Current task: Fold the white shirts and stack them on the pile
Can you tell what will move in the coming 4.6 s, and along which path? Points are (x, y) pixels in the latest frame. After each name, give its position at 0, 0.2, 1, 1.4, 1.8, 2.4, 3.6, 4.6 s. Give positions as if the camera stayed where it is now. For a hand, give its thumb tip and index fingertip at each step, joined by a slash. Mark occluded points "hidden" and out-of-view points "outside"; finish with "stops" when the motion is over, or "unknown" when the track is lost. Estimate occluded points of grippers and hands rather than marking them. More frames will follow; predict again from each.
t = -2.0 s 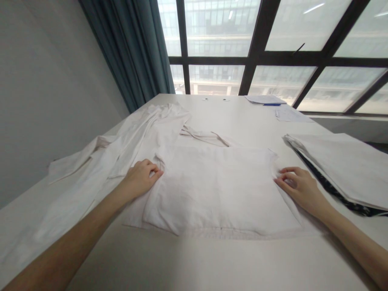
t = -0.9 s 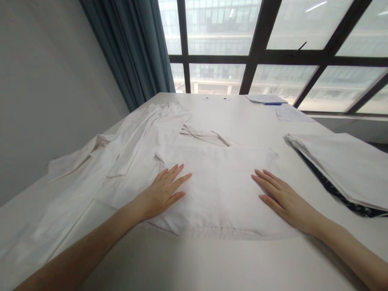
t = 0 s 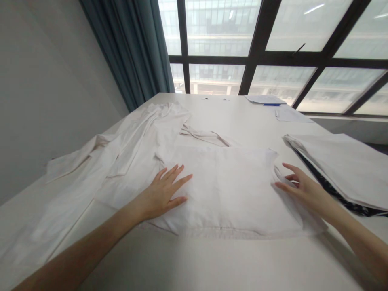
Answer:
white shirt: (219, 188) (220, 188) (241, 190) (213, 190) (201, 188) (205, 194) (207, 193) (218, 189)
left hand: (185, 197)/(191, 177) (185, 200)/(191, 177) (184, 156)/(195, 161) (183, 138)/(189, 147) (187, 149)/(184, 149) (187, 150)/(185, 150) (181, 149)/(187, 149) (176, 180)/(170, 176)
right hand: (275, 181)/(280, 165) (277, 183)/(277, 164) (264, 154)/(253, 137) (187, 184)/(173, 166) (196, 239)/(181, 215) (241, 233)/(222, 221) (248, 248)/(227, 237) (276, 184)/(252, 183)

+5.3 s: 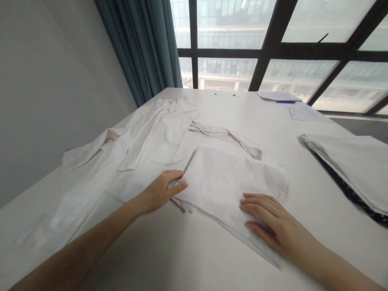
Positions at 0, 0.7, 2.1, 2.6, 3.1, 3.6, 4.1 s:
white shirt: (232, 188) (236, 190) (238, 187) (239, 186) (240, 190) (243, 197) (239, 198)
left hand: (188, 184)/(186, 183) (191, 187)/(190, 175) (198, 199)/(203, 184) (191, 192)/(197, 178) (192, 208)/(203, 190) (190, 171)/(197, 162) (203, 153)/(211, 154)
right hand: (250, 224)/(240, 212) (258, 211)/(255, 215) (242, 227)/(224, 208) (227, 216)/(214, 208) (246, 214)/(224, 221) (272, 158)/(268, 158) (266, 165)/(268, 165)

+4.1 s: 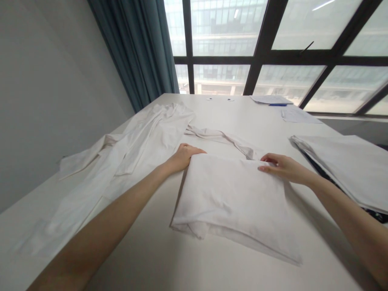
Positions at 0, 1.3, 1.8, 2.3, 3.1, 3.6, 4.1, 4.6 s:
left hand: (199, 156)/(207, 156) (198, 220)/(211, 200) (197, 197)/(210, 189) (192, 188)/(204, 185) (191, 216)/(214, 210) (195, 229)/(204, 226) (197, 236)/(196, 233) (193, 232)/(188, 226)
right hand: (258, 166)/(261, 165) (243, 199)/(233, 190) (273, 207)/(268, 195) (278, 189)/(266, 182) (270, 189)/(267, 184) (269, 197)/(265, 183) (269, 201)/(263, 188) (284, 202)/(279, 195)

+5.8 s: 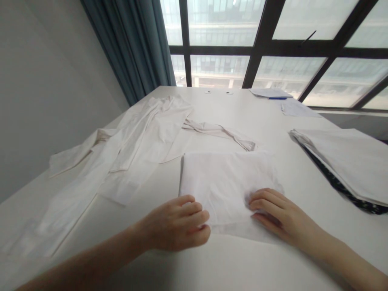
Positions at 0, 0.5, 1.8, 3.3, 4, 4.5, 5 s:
left hand: (201, 223)/(202, 232) (207, 241)/(201, 237) (193, 229)/(197, 229) (196, 242)/(215, 217) (185, 235)/(195, 227) (184, 230)/(189, 232) (187, 199)/(183, 205)
right hand: (257, 215)/(251, 213) (259, 214)/(254, 218) (258, 235)/(256, 241) (274, 237)/(272, 241) (264, 213)/(257, 215) (260, 229)/(243, 200) (260, 217)/(245, 201)

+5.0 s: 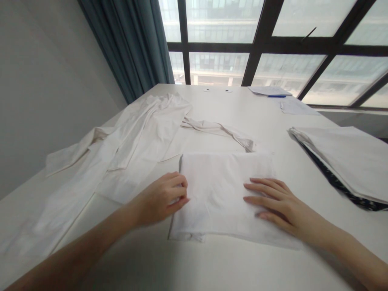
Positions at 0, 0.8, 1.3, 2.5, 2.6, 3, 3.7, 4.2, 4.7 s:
white shirt: (229, 194) (227, 201) stops
left hand: (186, 197)/(181, 204) (182, 192)/(179, 186) (178, 167)/(189, 159) (213, 196)/(214, 169) (213, 201)/(212, 169) (214, 205)/(213, 169) (209, 215)/(215, 188) (185, 173)/(186, 161) (181, 171)/(187, 162)
right hand: (259, 215)/(244, 199) (269, 186)/(262, 173) (269, 159)/(264, 155) (231, 187)/(223, 170) (234, 191)/(225, 172) (235, 223)/(221, 192) (246, 192)/(235, 180) (264, 169)/(259, 162) (266, 166)/(265, 161)

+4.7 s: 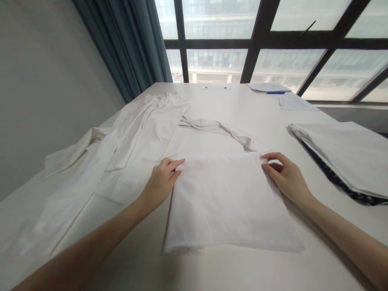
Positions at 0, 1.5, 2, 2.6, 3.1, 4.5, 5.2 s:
white shirt: (224, 200) (225, 191) (225, 203) (228, 213) (226, 218) stops
left hand: (179, 169)/(185, 160) (193, 190)/(192, 165) (173, 172)/(188, 160) (176, 168)/(185, 160) (176, 168)/(188, 163) (188, 180)/(188, 175) (187, 180)/(188, 175)
right hand: (264, 163)/(263, 158) (250, 182)/(242, 164) (251, 194)/(239, 172) (259, 181)/(252, 178) (237, 173)/(230, 164) (211, 182)/(210, 171) (212, 181)/(212, 177)

